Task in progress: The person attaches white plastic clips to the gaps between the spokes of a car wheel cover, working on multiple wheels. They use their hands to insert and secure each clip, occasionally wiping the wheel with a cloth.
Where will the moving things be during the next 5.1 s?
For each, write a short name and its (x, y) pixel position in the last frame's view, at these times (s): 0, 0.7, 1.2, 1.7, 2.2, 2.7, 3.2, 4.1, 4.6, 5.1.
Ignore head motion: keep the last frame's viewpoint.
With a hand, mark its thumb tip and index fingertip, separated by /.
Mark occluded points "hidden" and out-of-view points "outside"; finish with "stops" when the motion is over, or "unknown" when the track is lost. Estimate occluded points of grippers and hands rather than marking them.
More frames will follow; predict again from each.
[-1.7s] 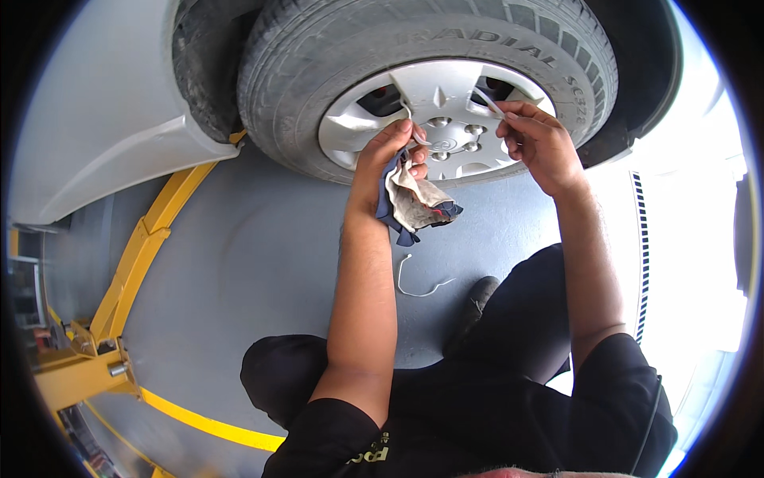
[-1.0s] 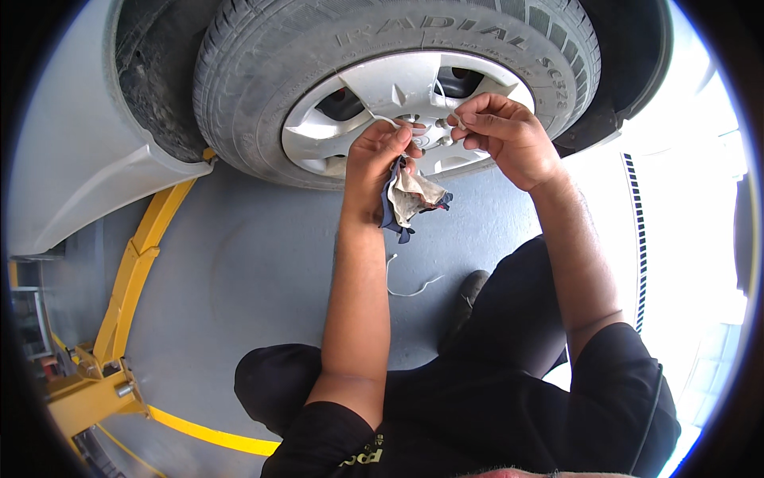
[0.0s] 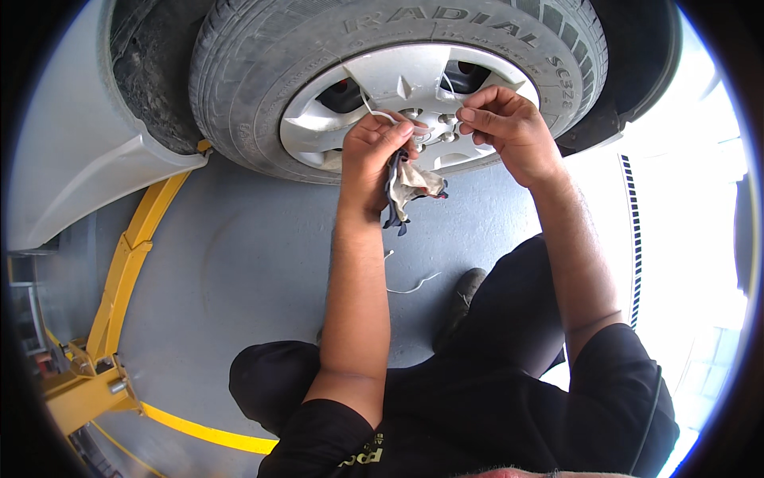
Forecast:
white plastic zip tie: (450, 87) (470, 82) (464, 76) (460, 78) (455, 72) (449, 81) (451, 86) (449, 88) (452, 89) (414, 109)
beige, navy and red rag: (409, 186) (371, 162) (288, 196) (258, 164) (372, 182) (347, 211) (405, 204) (403, 206) (431, 193) (447, 175)
left hand: (404, 126)/(403, 120) (336, 97)/(334, 101) (348, 120)/(349, 116) (331, 95)/(329, 105) (347, 102)/(344, 107) (351, 122)/(348, 126) (388, 113)/(392, 122) (396, 128)/(410, 128) (425, 117)/(431, 117) (440, 111)/(439, 104)
right hand: (470, 108)/(462, 98) (482, 97)/(485, 88) (492, 91)/(494, 83) (480, 91)/(483, 79) (493, 86)/(497, 95) (470, 94)/(458, 93) (467, 105)/(459, 97) (461, 106)/(456, 102) (469, 104)/(464, 108) (476, 104)/(463, 101)

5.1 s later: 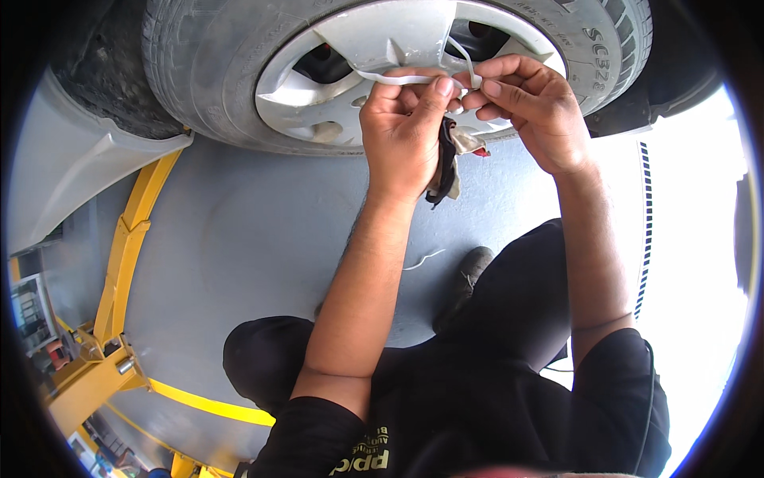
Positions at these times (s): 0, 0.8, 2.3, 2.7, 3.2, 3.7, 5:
white plastic zip tie: (412, 79) (411, 78) (414, 72) (413, 68) (439, 51) (431, 40) (410, 57)
beige, navy and red rag: (450, 161) (475, 150) (472, 151) (455, 160) (345, 130) (327, 133) (329, 152)
left hand: (444, 82)/(443, 73) (464, 74)/(456, 69) (458, 67)/(453, 64) (428, 77)/(419, 86) (453, 66)/(463, 49) (440, 54)/(443, 48) (431, 80)/(434, 31)
right hand: (490, 76)/(474, 70) (489, 65)/(477, 64) (477, 71)/(466, 55) (486, 51)/(490, 51) (485, 42)/(496, 54) (480, 43)/(483, 50) (454, 29)/(457, 27)

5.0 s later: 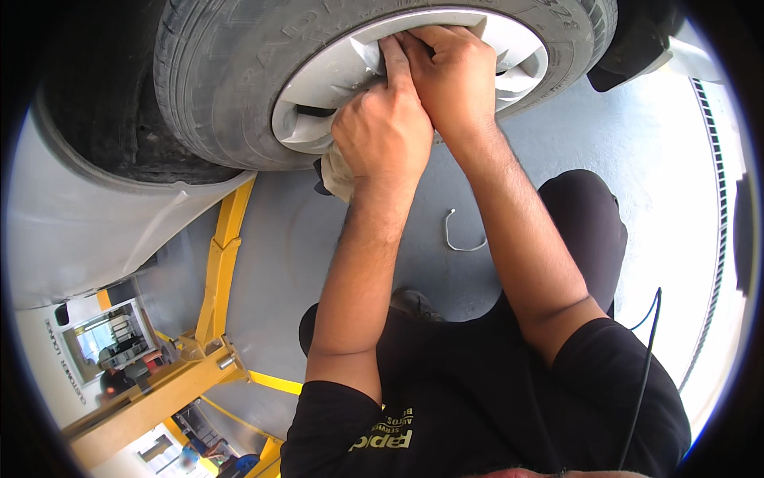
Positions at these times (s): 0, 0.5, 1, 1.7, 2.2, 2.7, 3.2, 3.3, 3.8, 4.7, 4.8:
white plastic zip tie: (375, 76) hidden hidden (389, 61) (387, 75) (391, 76) (379, 84) (379, 85) (379, 85) (351, 76) (351, 76)
beige, navy and red rag: (335, 174) (284, 161) (343, 166) (374, 171) (390, 159) (395, 157) (418, 144) (415, 148) (385, 150) (369, 161) (370, 156)
left hand: (404, 86)/(387, 43) (384, 86)/(375, 68) (392, 54)/(393, 62) (325, 108)/(314, 113) (373, 94)/(347, 93) (381, 91)/(344, 91) (385, 90)/(348, 93) (378, 95)/(344, 92) (334, 102)/(326, 94) (352, 94)/(335, 95) (350, 95)/(334, 95)
right hand: (398, 37)/(404, 30) (398, 40)/(405, 35) (414, 43)/(423, 45) (414, 87)/(416, 62) (391, 86)/(400, 41) (389, 89)/(409, 45) (381, 85)/(387, 42) (380, 84)/(390, 39) (379, 88)/(387, 41) (461, 221)/(464, 217) (456, 221)/(461, 219)

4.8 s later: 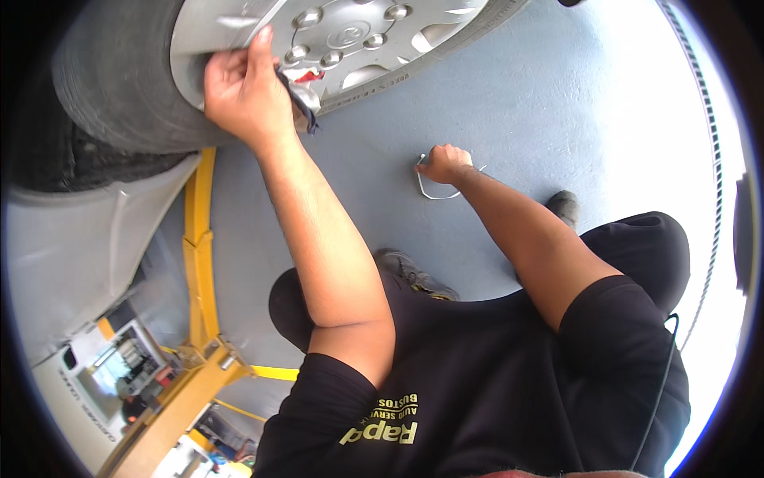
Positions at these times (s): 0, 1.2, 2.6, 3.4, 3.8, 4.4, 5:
white plastic zip tie: (431, 197) (436, 119) (405, 101) (404, 85) (421, 83) (421, 89) (413, 93)
beige, navy and red rag: (301, 98) (392, 144) (412, 133) (367, 147) (417, 138) (411, 130) (409, 132)
left hand: (264, 33)/(248, 40) (348, 116)/(349, 116) (396, 88)/(394, 84) (394, 90)/(382, 77) (407, 87)/(402, 78) (396, 86)/(396, 84) (391, 82)/(391, 89)
right hand: (429, 168)/(435, 165) (453, 95)/(445, 98) (424, 110)/(415, 90) (408, 92)/(403, 98) (414, 91)/(406, 89) (417, 91)/(418, 97) (407, 100)/(410, 102)

